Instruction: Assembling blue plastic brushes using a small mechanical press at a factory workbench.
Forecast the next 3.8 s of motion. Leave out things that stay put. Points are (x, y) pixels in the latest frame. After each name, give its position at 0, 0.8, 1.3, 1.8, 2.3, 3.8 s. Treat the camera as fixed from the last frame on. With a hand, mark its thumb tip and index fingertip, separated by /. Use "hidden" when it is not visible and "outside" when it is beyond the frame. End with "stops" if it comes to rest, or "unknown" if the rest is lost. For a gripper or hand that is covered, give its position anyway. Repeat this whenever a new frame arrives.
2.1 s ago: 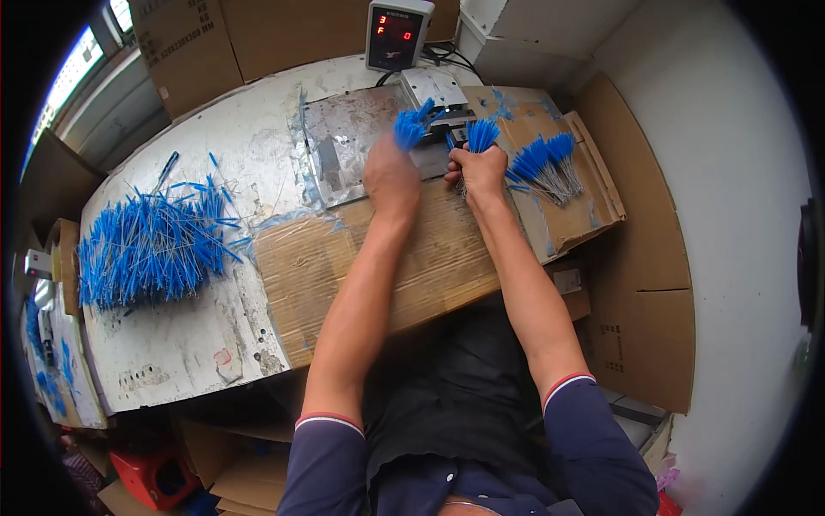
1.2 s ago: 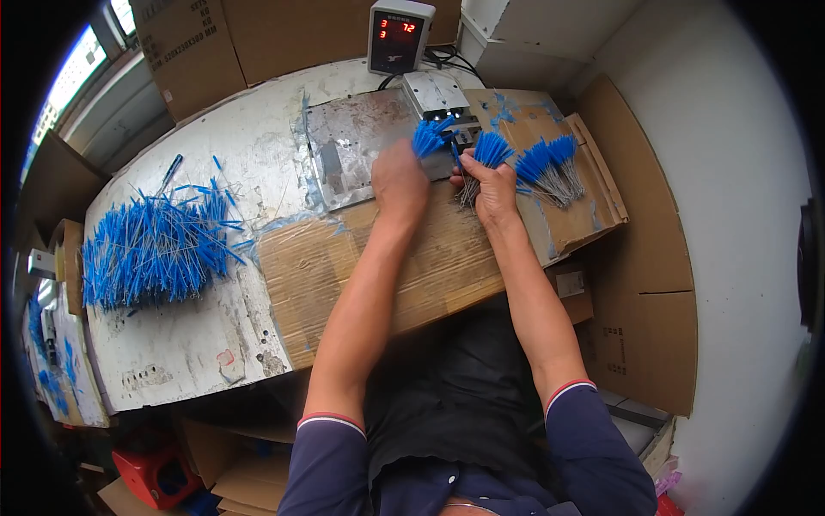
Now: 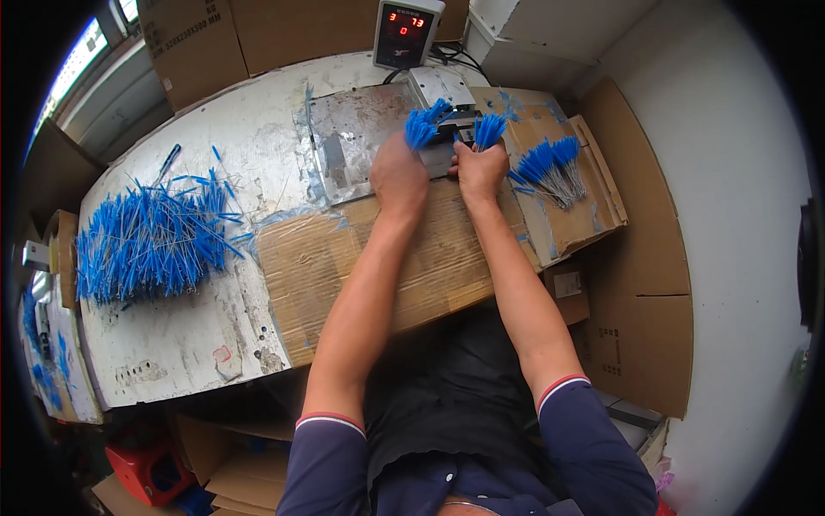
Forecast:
bunch of blue wire brushes: (420, 130) (432, 132) (436, 136) (422, 128) (418, 127) (430, 132)
bunch of blue wire brushes: (486, 139) (489, 149) (487, 162) (486, 155) (480, 146) (486, 152)
right hand: (458, 143)/(470, 143) (469, 143)/(469, 144) (468, 155)/(470, 154) (459, 164)/(464, 165) (457, 157)/(460, 160) (462, 158)/(467, 158)

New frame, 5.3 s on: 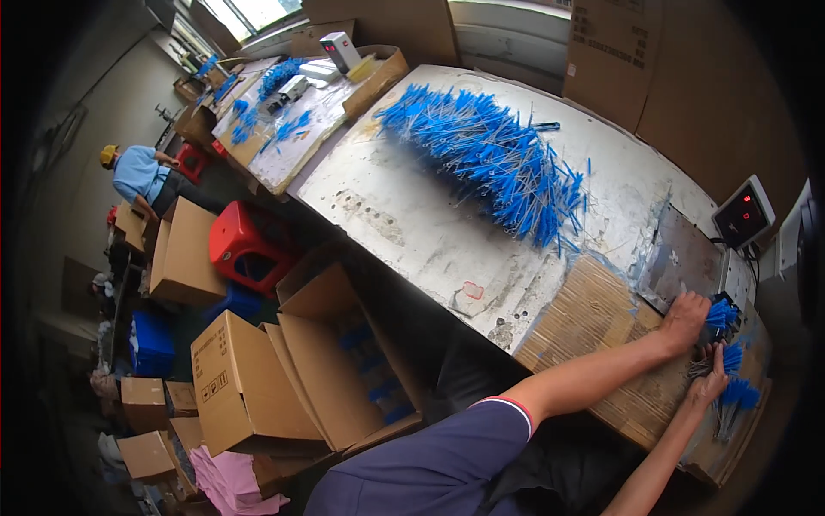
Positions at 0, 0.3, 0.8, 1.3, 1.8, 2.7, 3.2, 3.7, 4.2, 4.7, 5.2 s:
bunch of blue wire brushes: (718, 315) (714, 308) (715, 301) (704, 278) (675, 252) (692, 267) (706, 295) (706, 302) (700, 278) (704, 293) (705, 297)
bunch of blue wire brushes: (724, 360) (729, 354) (727, 347) (722, 343) (716, 345) (720, 337) (720, 346) (716, 348) (720, 338) (719, 341) (715, 347)
left hand: (696, 318)/(702, 310) (695, 311)/(699, 304) (697, 305)/(700, 294) (691, 293)/(694, 275) (679, 268)/(676, 267) (689, 282)/(686, 277) (689, 303)/(694, 294) (685, 304)/(693, 298) (683, 290)/(686, 282) (686, 298)/(690, 293) (685, 302)/(691, 294)
right hand: (720, 345)/(721, 339) (721, 340)/(722, 337) (718, 339)/(718, 334) (712, 336)/(709, 338) (701, 332)/(704, 341) (706, 327)/(710, 334) (714, 334)/(713, 335) (704, 337)/(707, 341) (707, 327)/(709, 334) (712, 327)/(711, 331) (710, 336)/(708, 337)

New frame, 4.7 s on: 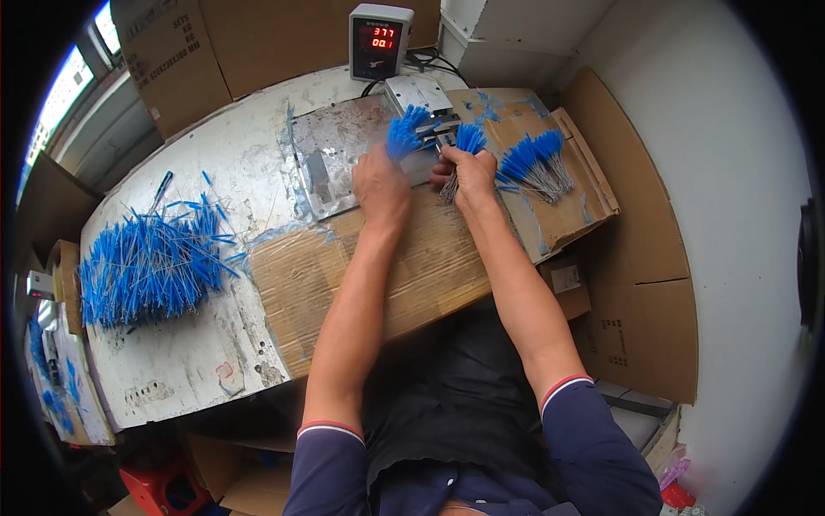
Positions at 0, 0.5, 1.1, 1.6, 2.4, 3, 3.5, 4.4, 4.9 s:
bunch of blue wire brushes: (404, 138) (410, 139) (395, 131) (399, 132) (398, 132) (418, 138) (436, 137) (376, 128) (387, 131)
bunch of blue wire brushes: (467, 150) (467, 159) (465, 158) (466, 153) (462, 148) (475, 151) (498, 145) (473, 149) (469, 149)
left hand: (390, 161)/(389, 154) (396, 163)/(393, 152) (391, 158)/(381, 152) (394, 158)/(383, 151) (389, 156)/(384, 149) (405, 162)/(403, 154) (419, 153)/(415, 147) (379, 150)/(378, 147) (383, 152)/(375, 144)
right hand: (445, 150)/(449, 153) (448, 159)/(450, 160) (446, 162)/(448, 166) (447, 156)/(448, 160) (445, 151)/(445, 158) (457, 151)/(460, 150) (477, 148)/(477, 146) (448, 158)/(458, 158) (444, 154)/(451, 156)

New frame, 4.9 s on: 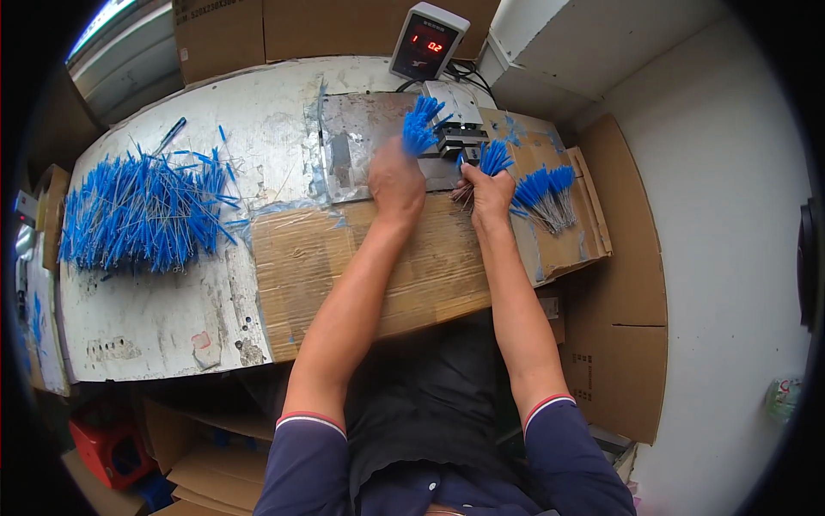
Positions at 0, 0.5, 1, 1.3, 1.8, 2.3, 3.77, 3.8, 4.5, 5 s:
bunch of blue wire brushes: (418, 132) (435, 142) (446, 154) (421, 131) (429, 131) (435, 134) (394, 127) (394, 127) (403, 129) (437, 143)
bunch of blue wire brushes: (489, 168) (488, 173) (489, 174) (481, 173) (466, 178) (464, 178) (485, 169) (485, 169) (486, 168) (478, 168)
left hand: (408, 151)/(403, 141) (419, 164)/(419, 148) (420, 168)/(424, 158) (414, 158)/(411, 150) (438, 154)/(439, 151) (447, 161)/(441, 159) (406, 141)/(402, 140) (406, 141)/(401, 141) (410, 142)/(405, 142) (422, 160)/(422, 153)
right hand: (464, 167)/(471, 170) (479, 170)/(473, 167) (477, 177)/(473, 172) (471, 175)/(465, 170) (448, 185)/(446, 177) (442, 182)/(445, 180) (467, 171)/(468, 179) (467, 171)/(468, 179) (468, 170)/(468, 178) (468, 172)/(471, 170)

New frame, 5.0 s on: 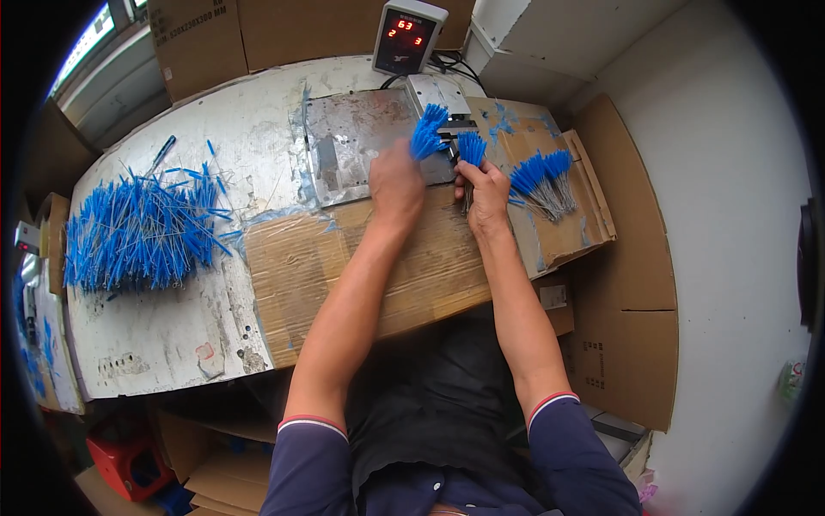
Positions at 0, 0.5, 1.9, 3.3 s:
bunch of blue wire brushes: (425, 137) (435, 141) (430, 139) (408, 128)

